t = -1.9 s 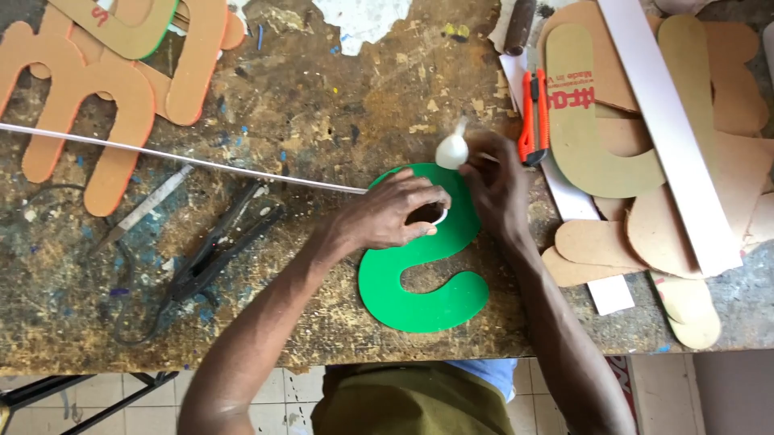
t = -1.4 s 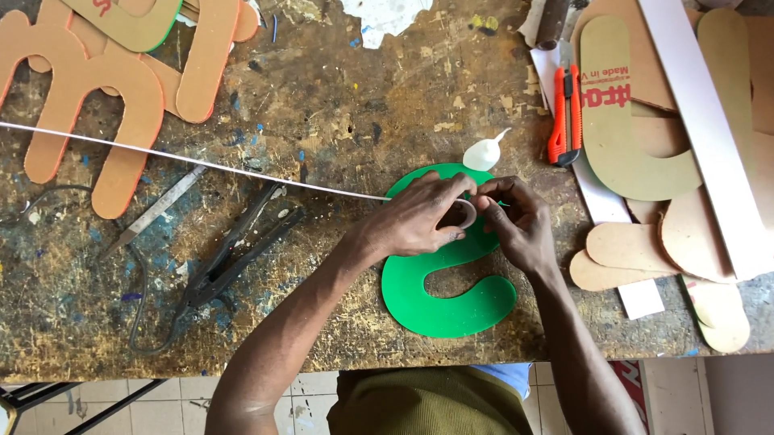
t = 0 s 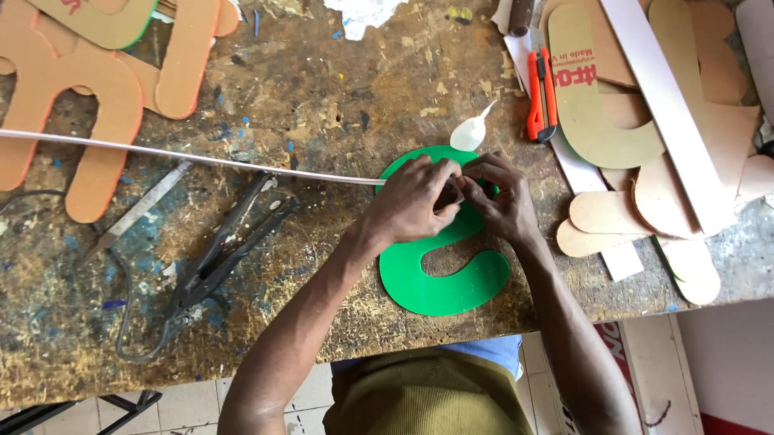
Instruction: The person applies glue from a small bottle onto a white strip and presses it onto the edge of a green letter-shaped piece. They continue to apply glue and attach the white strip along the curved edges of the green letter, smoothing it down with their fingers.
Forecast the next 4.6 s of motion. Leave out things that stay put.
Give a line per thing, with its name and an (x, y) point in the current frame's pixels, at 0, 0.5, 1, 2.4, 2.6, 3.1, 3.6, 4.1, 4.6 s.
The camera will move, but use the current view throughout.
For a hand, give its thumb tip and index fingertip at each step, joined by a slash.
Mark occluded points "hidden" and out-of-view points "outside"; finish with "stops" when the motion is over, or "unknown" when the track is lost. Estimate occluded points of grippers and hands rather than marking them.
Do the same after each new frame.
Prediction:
green letter-shaped piece: (440, 237) (441, 240) (426, 235) (423, 222) (427, 229) (433, 238) (433, 240) (427, 235) (428, 233)
long white strip: (256, 167) (246, 169) (261, 145) (280, 153) (273, 151) (279, 156) (271, 162) (271, 151) (277, 152)
left hand: (455, 211)/(457, 178) (462, 207)/(453, 180) (457, 216)/(462, 184) (462, 205)/(457, 187) (465, 208)/(460, 187) (463, 215)/(466, 187) (467, 215)/(465, 189) (424, 182)/(438, 169) (435, 179)/(440, 184)
right hand: (458, 179)/(458, 179) (462, 180)/(459, 186) (474, 192)/(468, 192) (469, 192)/(466, 192) stops

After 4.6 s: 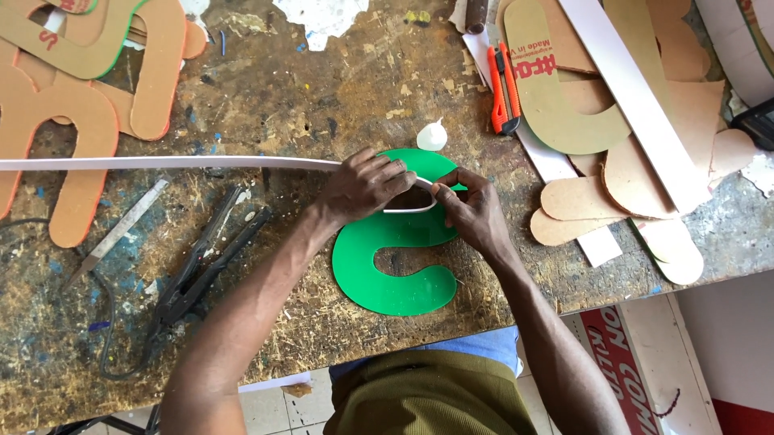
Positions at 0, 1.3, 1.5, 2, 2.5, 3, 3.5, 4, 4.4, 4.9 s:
green letter-shaped piece: (399, 232) (384, 233) (385, 234) (378, 226) (378, 226) (372, 219) (373, 219) (373, 218) (371, 220) (366, 219)
long white strip: (239, 161) (241, 148) (242, 161) (236, 126) (233, 133) (231, 131) (229, 139) (232, 139) (227, 140) (214, 142)
left hand: (403, 178)/(407, 182) (385, 189)/(407, 163) (374, 198)/(386, 174) (393, 177)/(397, 177) (404, 177)/(399, 177) (399, 172)/(389, 173) (398, 173)/(390, 176) (401, 173)/(393, 173) stops
right hand: (434, 189)/(432, 188) (426, 193)/(426, 201) (425, 193)/(426, 201) (428, 213)/(427, 219) (428, 212)/(428, 208) (425, 202)/(425, 194) (424, 204)/(426, 194) (425, 204)/(424, 192) (424, 204)/(422, 192) (435, 177)/(432, 175)

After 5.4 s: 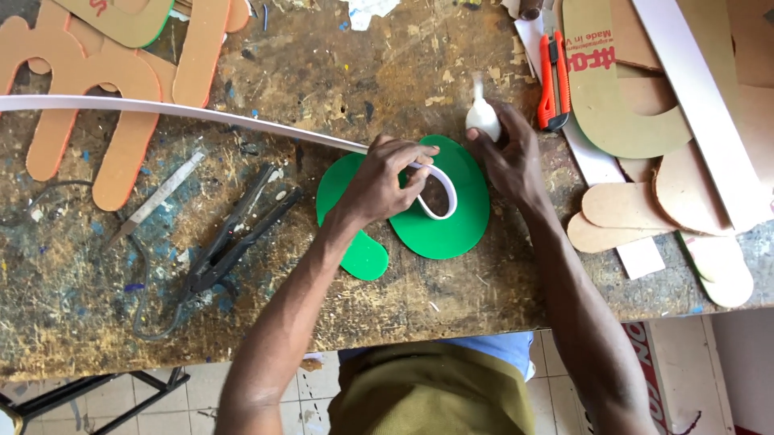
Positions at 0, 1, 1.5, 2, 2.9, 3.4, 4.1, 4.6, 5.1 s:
small white glue bottle: (483, 118) (501, 136) (484, 140) (485, 141) (509, 122) (510, 110) stops
long white strip: (254, 123) (305, 128) (304, 127) (310, 129) (299, 129) (277, 129) (268, 126) stops
right hand: (467, 130)/(476, 116) (485, 144)/(499, 124) (472, 151)/(481, 127) (472, 153)/(480, 129) (498, 129)/(520, 112) (504, 116)/(516, 95) (450, 168)/(448, 165) (442, 166)/(442, 169) (445, 166)/(445, 171)

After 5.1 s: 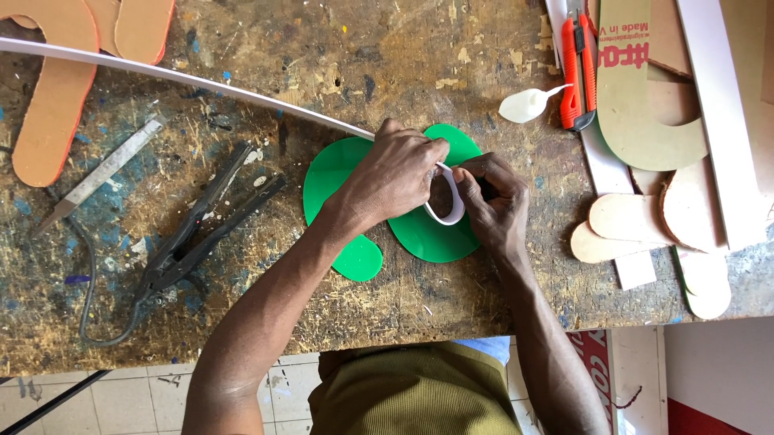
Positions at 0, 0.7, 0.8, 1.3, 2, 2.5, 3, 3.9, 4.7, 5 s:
long white strip: (250, 97) (246, 99) (243, 98) (241, 97) (233, 98) (226, 98) (214, 102) stops
left hand: (436, 170)/(441, 165) (446, 162)/(433, 171) (449, 161)/(432, 171) stops
right hand: (456, 168)/(454, 171) (457, 169)/(456, 174) (456, 170)/(455, 177) (456, 169)/(456, 176) (458, 171)/(457, 178) (479, 165)/(466, 177) (471, 168)/(463, 180) (468, 174)/(464, 186) stops

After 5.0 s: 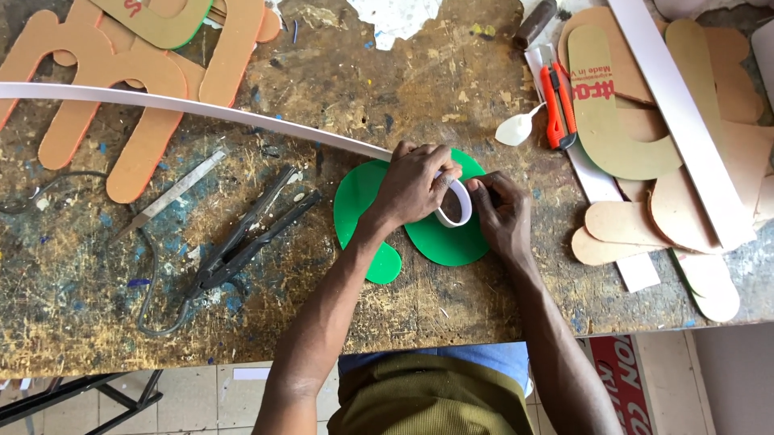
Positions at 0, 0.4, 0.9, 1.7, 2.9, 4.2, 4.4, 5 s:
green letter-shaped piece: (412, 220) (412, 220) (412, 219) (414, 220) (440, 239) (442, 224) (443, 221) (449, 221)
long white strip: (276, 124) (271, 123) (279, 125) (284, 124) (284, 165) (307, 145) (308, 143) (312, 148)
left hand: (459, 172)/(447, 175) (459, 173)/(448, 175) (458, 169)/(448, 177) (461, 170)/(448, 176) (477, 177)/(468, 170) (441, 184)/(454, 184) (442, 184)/(452, 184) (450, 188)/(448, 189)
right hand: (470, 180)/(469, 190) (471, 180)/(468, 189) (471, 179)/(468, 188) (473, 178)/(471, 189) (479, 234)/(477, 192) (481, 179)/(466, 174) (482, 176)/(469, 171) (499, 138)/(511, 119)

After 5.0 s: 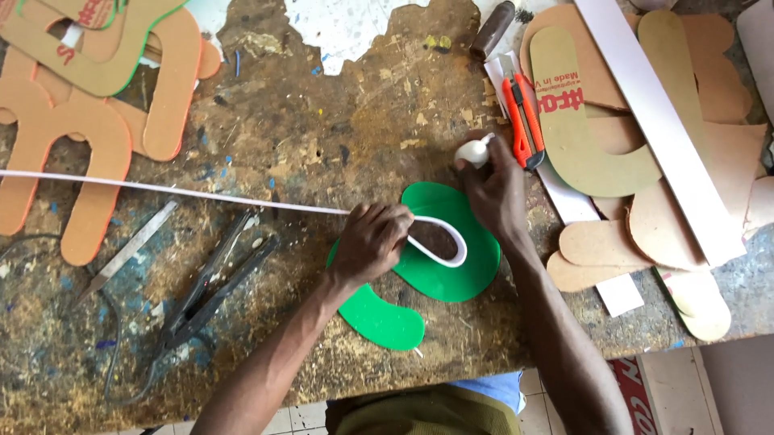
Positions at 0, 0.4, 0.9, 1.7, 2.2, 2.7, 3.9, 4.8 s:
small white glue bottle: (473, 153) (474, 158) (478, 172) (462, 173) (472, 171) (476, 150) (465, 142) (465, 142)
green letter-shaped piece: (410, 261) (417, 252) (423, 234) (420, 234) (421, 235) (418, 253) (407, 258) (406, 259)
long white strip: (254, 202) (274, 197) (293, 190) (293, 191) (292, 192) (272, 199) (256, 203) (265, 187)
left hand: (410, 224)/(406, 228) (399, 225)/(400, 218) (403, 221)/(396, 221) (406, 222)/(396, 220) (405, 221)/(394, 223) (402, 223)/(398, 226) (392, 221)/(399, 216) (391, 216)/(397, 221)
right hand: (458, 166)/(468, 145) (458, 165)/(481, 131) (467, 168)/(470, 168) (447, 177)/(451, 173) (457, 177)/(465, 172) (457, 160)/(473, 143) (434, 220)/(426, 219) (432, 223)/(423, 220)

